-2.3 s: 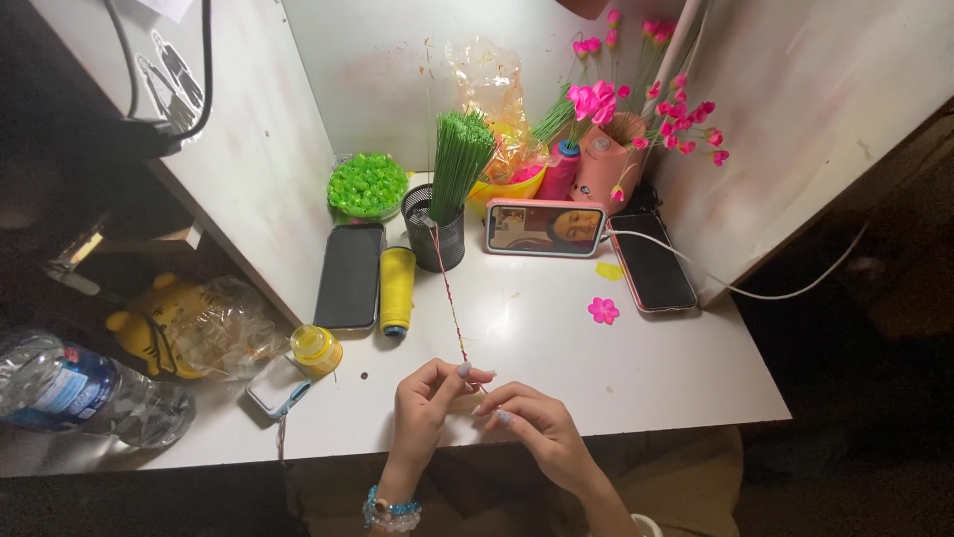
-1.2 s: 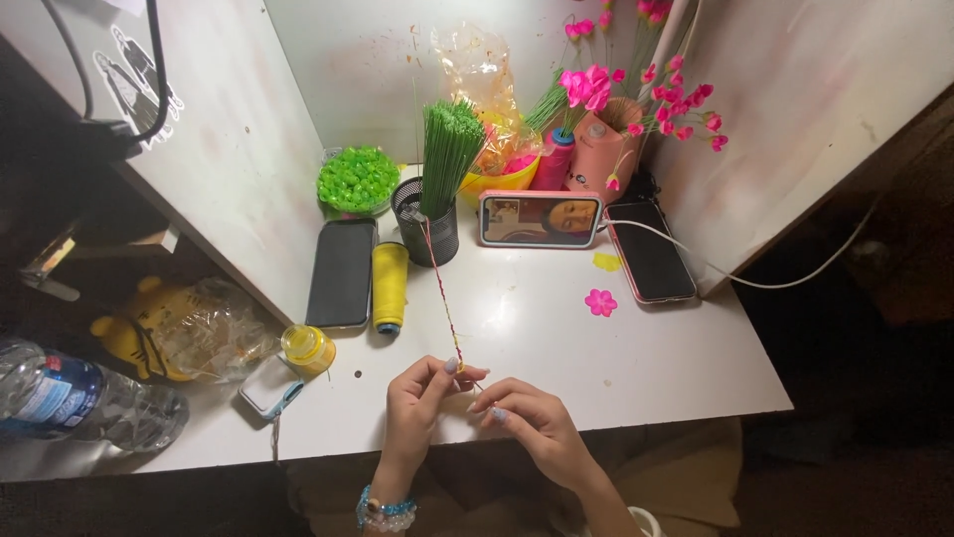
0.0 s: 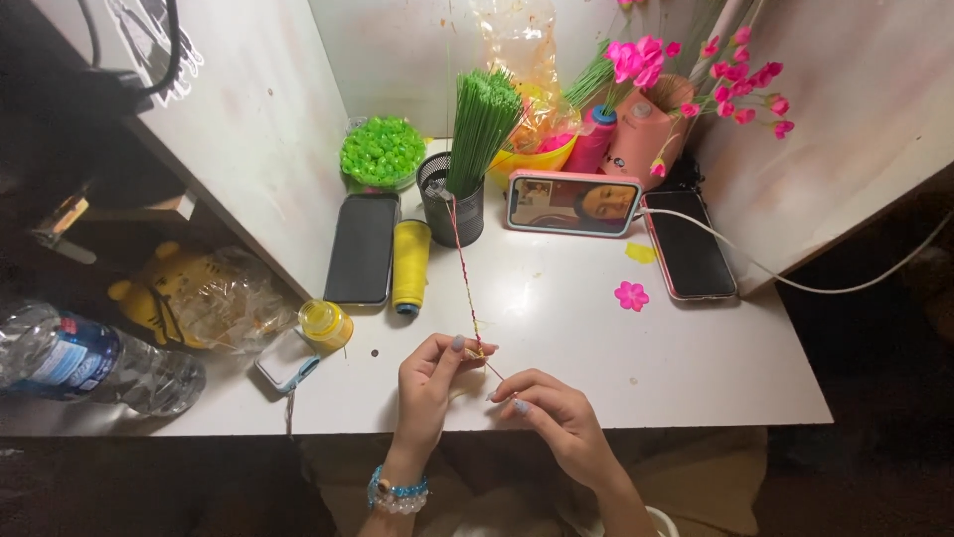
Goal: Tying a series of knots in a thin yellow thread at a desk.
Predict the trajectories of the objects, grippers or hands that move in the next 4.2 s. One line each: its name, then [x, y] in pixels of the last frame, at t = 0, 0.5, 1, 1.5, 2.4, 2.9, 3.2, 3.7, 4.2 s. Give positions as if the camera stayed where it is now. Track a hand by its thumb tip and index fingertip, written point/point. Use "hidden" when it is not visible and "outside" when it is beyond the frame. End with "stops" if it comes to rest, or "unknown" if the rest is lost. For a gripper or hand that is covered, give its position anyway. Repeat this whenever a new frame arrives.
yellow and red braided thread: [477, 337] [480, 352] [477, 356] [480, 360] [466, 354] [465, 350] [479, 338] [489, 338] [475, 344]
left hand: [461, 342]/[478, 351] [458, 352]/[468, 368] [449, 349]/[455, 362] [446, 361]/[460, 380] [447, 367]/[462, 379] [449, 381]/[455, 369] [489, 390]/[489, 344] [521, 389]/[512, 344] [495, 374]/[489, 333]
right hand: [521, 403]/[500, 421] [525, 402]/[504, 423] [522, 405]/[502, 425] [521, 408]/[497, 427] [533, 404]/[506, 423] [526, 402]/[501, 417] [522, 410]/[499, 423] [497, 424]/[479, 426] [502, 419]/[483, 425]

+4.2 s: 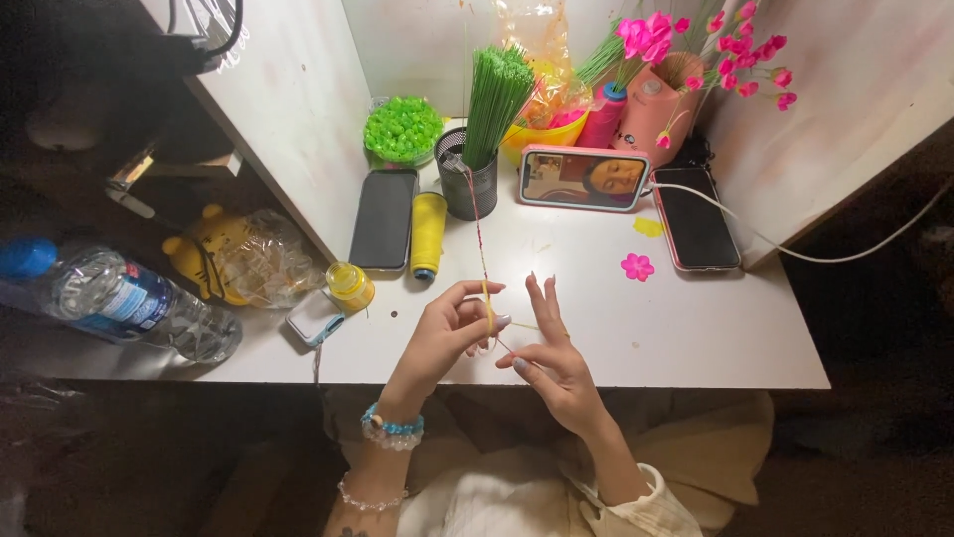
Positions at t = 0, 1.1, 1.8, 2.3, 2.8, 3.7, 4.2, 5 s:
yellow and red braided thread: [487, 295] [499, 316] [500, 314] [477, 315] [473, 319] [473, 317] [477, 311] [502, 297]
left hand: [505, 323]/[500, 289] [353, 376]/[328, 340] [495, 350]/[490, 333] [431, 341]/[424, 327] [392, 373]/[382, 366] [355, 364]/[345, 360] [364, 317]/[358, 305] [495, 304]/[507, 288]
right hand: [510, 360]/[493, 365] [513, 358]/[498, 373] [526, 358]/[504, 366] [530, 350]/[512, 368] [534, 342]/[517, 366] [533, 340]/[516, 364] [535, 339]/[518, 361] [535, 351]/[516, 369]

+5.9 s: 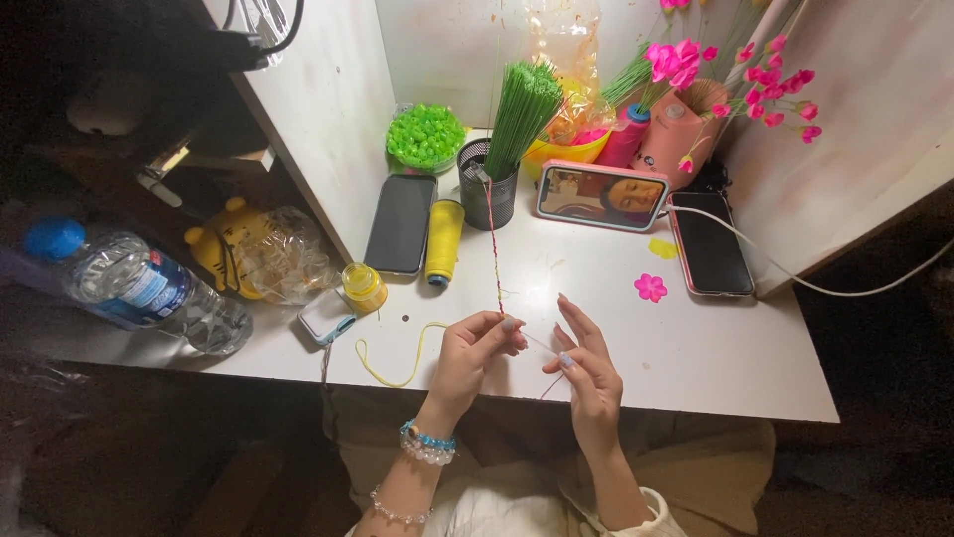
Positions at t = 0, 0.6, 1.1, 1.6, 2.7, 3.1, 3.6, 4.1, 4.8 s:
left hand: [512, 324]/[521, 326] [497, 315]/[523, 330] [507, 333]/[525, 323] [502, 328]/[520, 324] [496, 365]/[515, 368] [484, 349]/[499, 342] [488, 351]/[502, 341] [445, 366]/[466, 387] [554, 355]/[548, 325]
right hand: [566, 362]/[544, 379] [575, 356]/[551, 370] [579, 348]/[554, 360] [579, 347]/[554, 358] [542, 378]/[527, 397] [541, 380]/[525, 400] [541, 379]/[526, 403] [549, 363]/[527, 379] [547, 370]/[521, 353]

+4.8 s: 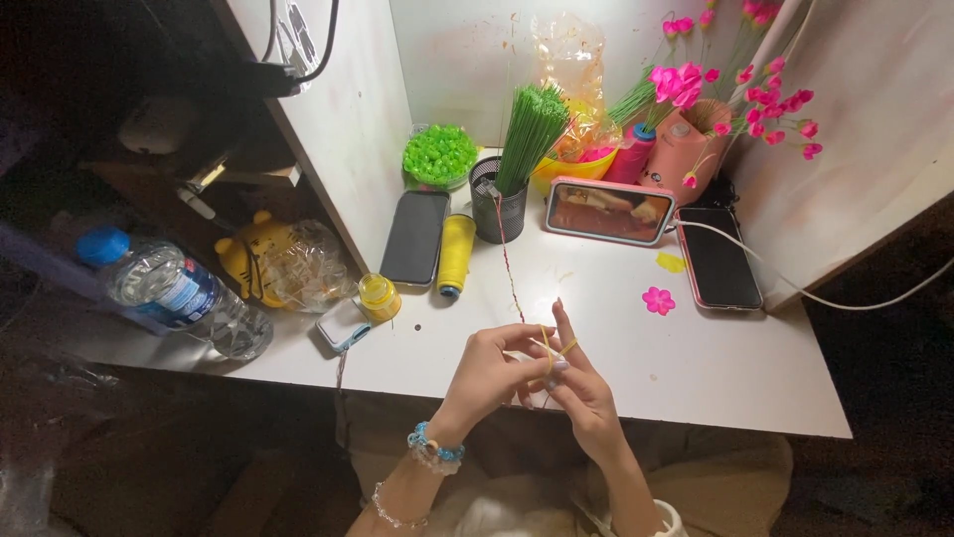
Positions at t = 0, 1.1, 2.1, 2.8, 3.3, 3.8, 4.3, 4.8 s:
yellow and red braided thread: [523, 321] [513, 336] [538, 334] [510, 334] stops
left hand: [558, 361]/[554, 334] [369, 377]/[375, 359] [538, 366]/[520, 325] [477, 363]/[479, 354] [455, 379]/[454, 370] [444, 330]/[444, 324] [433, 323]/[435, 317] [422, 321]/[425, 316]
right hand: [551, 376]/[526, 359] [559, 371]/[537, 389] [564, 368]/[542, 383] [569, 361]/[547, 375] stops

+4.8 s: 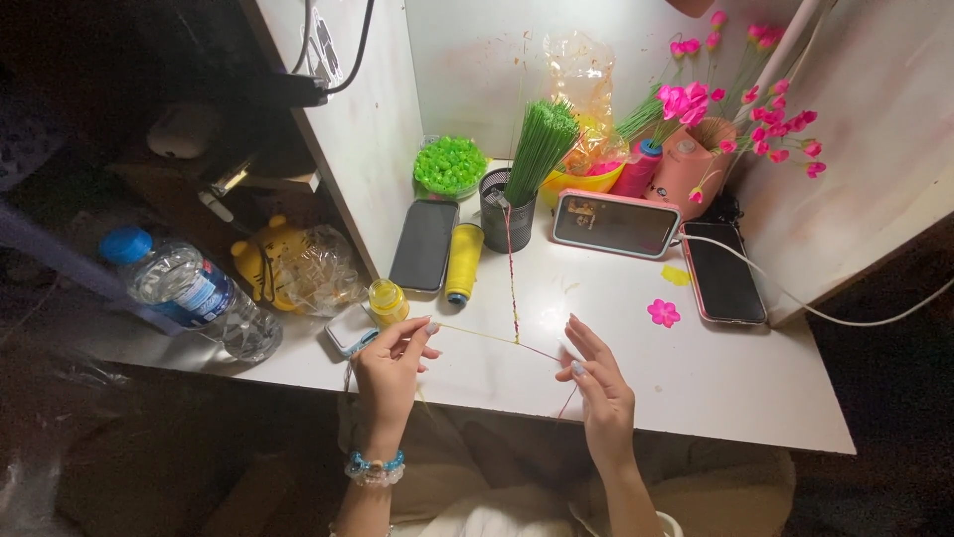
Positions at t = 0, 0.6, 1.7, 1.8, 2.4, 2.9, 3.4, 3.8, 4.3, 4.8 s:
yellow and red braided thread: [517, 340] [515, 340] [530, 338] [529, 337] [525, 338] [519, 338] [534, 332] [529, 315] [509, 329] [503, 338]
left hand: [429, 327]/[432, 322] [423, 342]/[428, 340] [501, 329]/[514, 316] [504, 331]/[513, 317] [523, 345]/[508, 319] [517, 343]/[503, 323] [524, 378]/[533, 371] [538, 378]/[550, 383] [515, 399]/[519, 419] [509, 438]/[525, 458]
right hand: [579, 370]/[557, 385] [578, 370]/[556, 387] [559, 392]/[545, 416] [558, 391]/[544, 415] [558, 390]/[545, 416] [562, 386]/[547, 410] [593, 373]/[570, 392] [656, 400]/[642, 419] [575, 487]/[565, 501] [555, 390]/[542, 375]

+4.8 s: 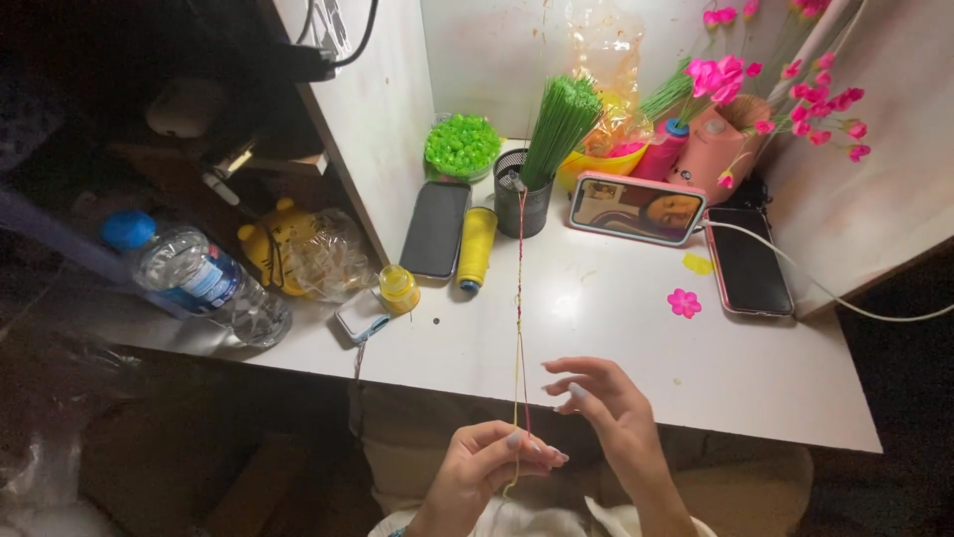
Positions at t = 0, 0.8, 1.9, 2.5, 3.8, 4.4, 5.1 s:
yellow and red braided thread: [519, 331] [540, 332] [546, 328] [538, 322] [543, 319] [536, 327] [537, 350]
left hand: [524, 435]/[541, 457] [516, 477]/[521, 478] [537, 340]/[544, 339] [523, 339]/[528, 352] [558, 350]/[565, 331] [552, 365]/[544, 332] [457, 381]/[447, 374]
right hand: [573, 387]/[559, 371] [567, 356]/[559, 366] [562, 367]/[552, 379] [559, 362]/[551, 378] [545, 377]/[525, 350] [541, 378]/[533, 387] [538, 377]/[544, 394]

